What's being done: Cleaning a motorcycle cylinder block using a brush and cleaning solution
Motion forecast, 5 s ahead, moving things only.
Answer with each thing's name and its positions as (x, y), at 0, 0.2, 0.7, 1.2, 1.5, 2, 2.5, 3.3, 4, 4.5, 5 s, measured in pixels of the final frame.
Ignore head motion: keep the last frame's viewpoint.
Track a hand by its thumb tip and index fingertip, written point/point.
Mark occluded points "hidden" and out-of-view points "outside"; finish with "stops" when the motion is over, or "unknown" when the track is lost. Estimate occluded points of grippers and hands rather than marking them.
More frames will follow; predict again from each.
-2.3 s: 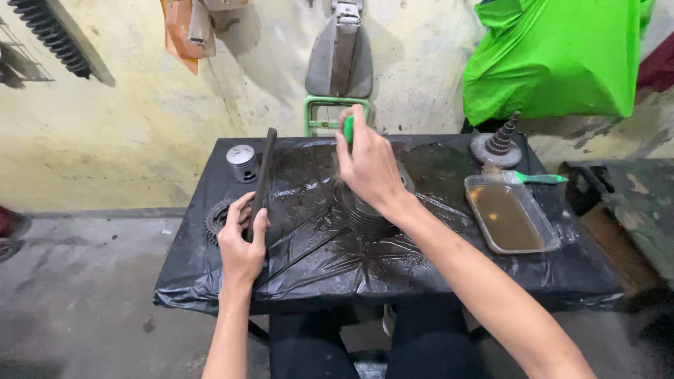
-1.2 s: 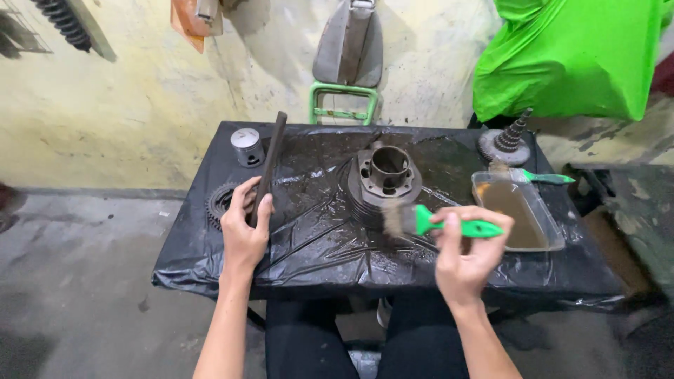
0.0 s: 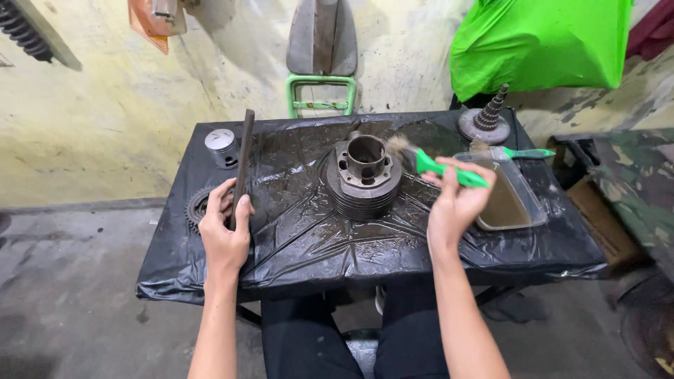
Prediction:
green-handled paintbrush: (432, 166) (415, 152) (412, 160) (425, 218) (428, 212) (412, 155) (434, 207) (360, 210) (287, 155) (313, 143) (324, 127)
long dark metal bar: (242, 168) (243, 168) (243, 165) (242, 168) (242, 168) (243, 166) (243, 166) (244, 164) (230, 162) stops
right hand: (452, 164)/(464, 164) (427, 162)/(432, 157) (416, 173)/(417, 164) (433, 228)/(431, 217) (437, 222)/(432, 212) (418, 165)/(416, 156) (441, 220)/(438, 207) (382, 219)/(377, 211) (289, 173)/(296, 173) (328, 145)/(318, 134) (338, 126)/(332, 118)

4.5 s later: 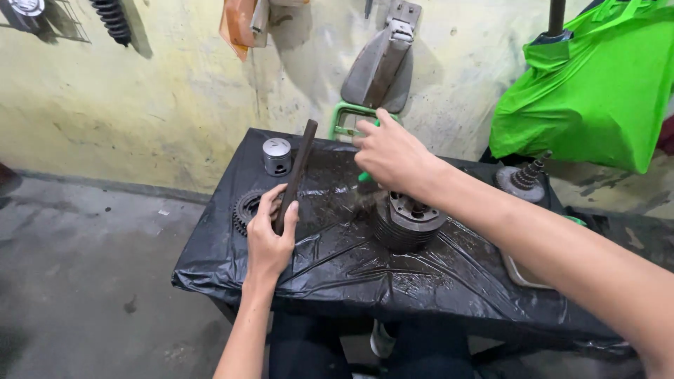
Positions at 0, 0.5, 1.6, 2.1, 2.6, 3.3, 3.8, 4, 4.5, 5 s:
green-handled paintbrush: (366, 171) (380, 158) (382, 177) (383, 179) (399, 193) (476, 221) (456, 256) (450, 253) (470, 247) (444, 244)
right hand: (379, 175)/(373, 163) (393, 160)/(389, 152) (398, 181)/(391, 177) (397, 176)/(391, 178) (414, 185)/(407, 188) (502, 232)/(498, 228) (468, 270)/(468, 255) (461, 264)/(465, 250) (487, 263)/(484, 260) (457, 259)/(456, 253)

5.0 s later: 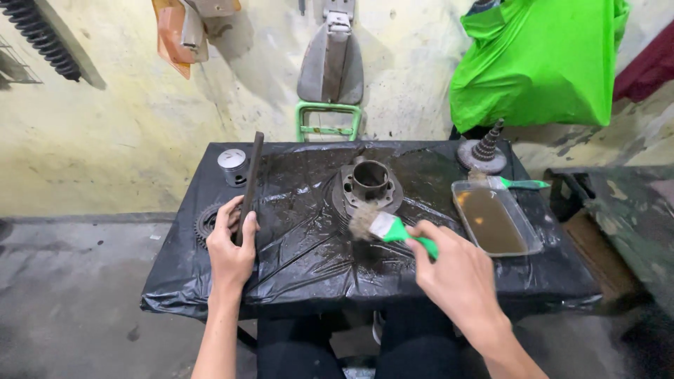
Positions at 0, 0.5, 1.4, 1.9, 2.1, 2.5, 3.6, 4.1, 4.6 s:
green-handled paintbrush: (398, 232) (401, 250) (403, 235) (362, 230) (401, 236) (360, 232) (426, 231) (418, 232) (367, 232)
right hand: (411, 245)/(411, 239) (415, 265)/(413, 257) (412, 254)/(418, 252) (370, 245)/(378, 240) (407, 253)/(416, 252) (367, 249)/(375, 246) (434, 247)/(441, 249) (425, 247)/(432, 246) (374, 248)/(382, 248)

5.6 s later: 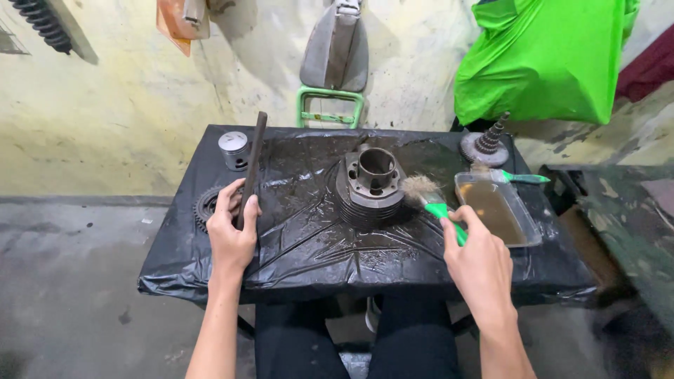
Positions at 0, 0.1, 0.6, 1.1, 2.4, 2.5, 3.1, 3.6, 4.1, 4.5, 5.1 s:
green-handled paintbrush: (438, 211) (444, 210) (400, 221) (431, 210) (434, 216) (435, 207) (442, 191) (382, 143) (376, 136) (336, 147) (336, 183)
right hand: (446, 224)/(451, 227) (452, 225)/(458, 228) (405, 239)/(413, 238) (437, 226)/(443, 226) (445, 233)/(446, 227) (445, 224)/(446, 220) (451, 203)/(452, 196) (398, 146)/(392, 143) (388, 134)/(389, 139) (343, 142)/(338, 144) (351, 170)/(353, 169)

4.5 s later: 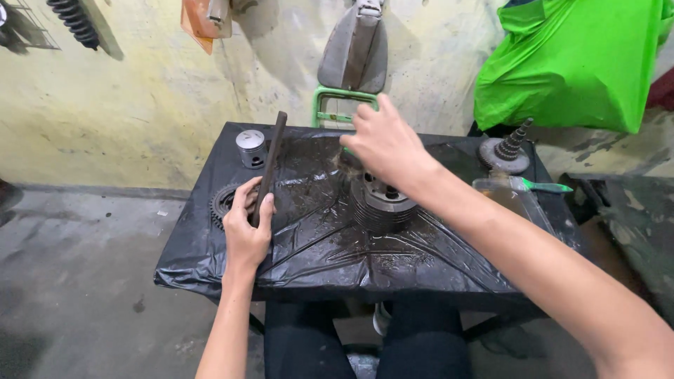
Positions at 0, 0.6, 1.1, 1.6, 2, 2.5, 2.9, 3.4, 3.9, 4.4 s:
green-handled paintbrush: (351, 147) (350, 184) (371, 179) (394, 184) (412, 185) (416, 181) (408, 181) (397, 182) (396, 181) (389, 176)
right hand: (359, 143)/(353, 145) (365, 172)/(367, 170) (390, 180)/(383, 170) (414, 177)/(406, 174) (434, 186)/(418, 177) (435, 178)/(425, 176) (434, 180)/(416, 173) (418, 175)/(407, 176) (411, 175)/(405, 176) (405, 183)/(401, 179)

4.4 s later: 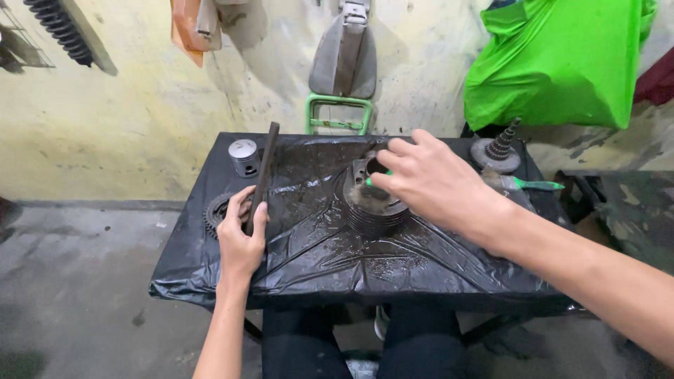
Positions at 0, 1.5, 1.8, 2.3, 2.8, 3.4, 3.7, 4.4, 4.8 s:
green-handled paintbrush: (378, 181) (372, 174) (386, 193) (368, 180) (353, 161) hidden hidden hidden hidden
right hand: (394, 187)/(389, 184) (388, 174)/(383, 170) (402, 190)/(394, 186) (386, 184)/(379, 179) (372, 181)/(368, 174) (341, 173)/(342, 173) (345, 173)/(350, 175) (349, 151)/(352, 156) (351, 163)/(355, 164)

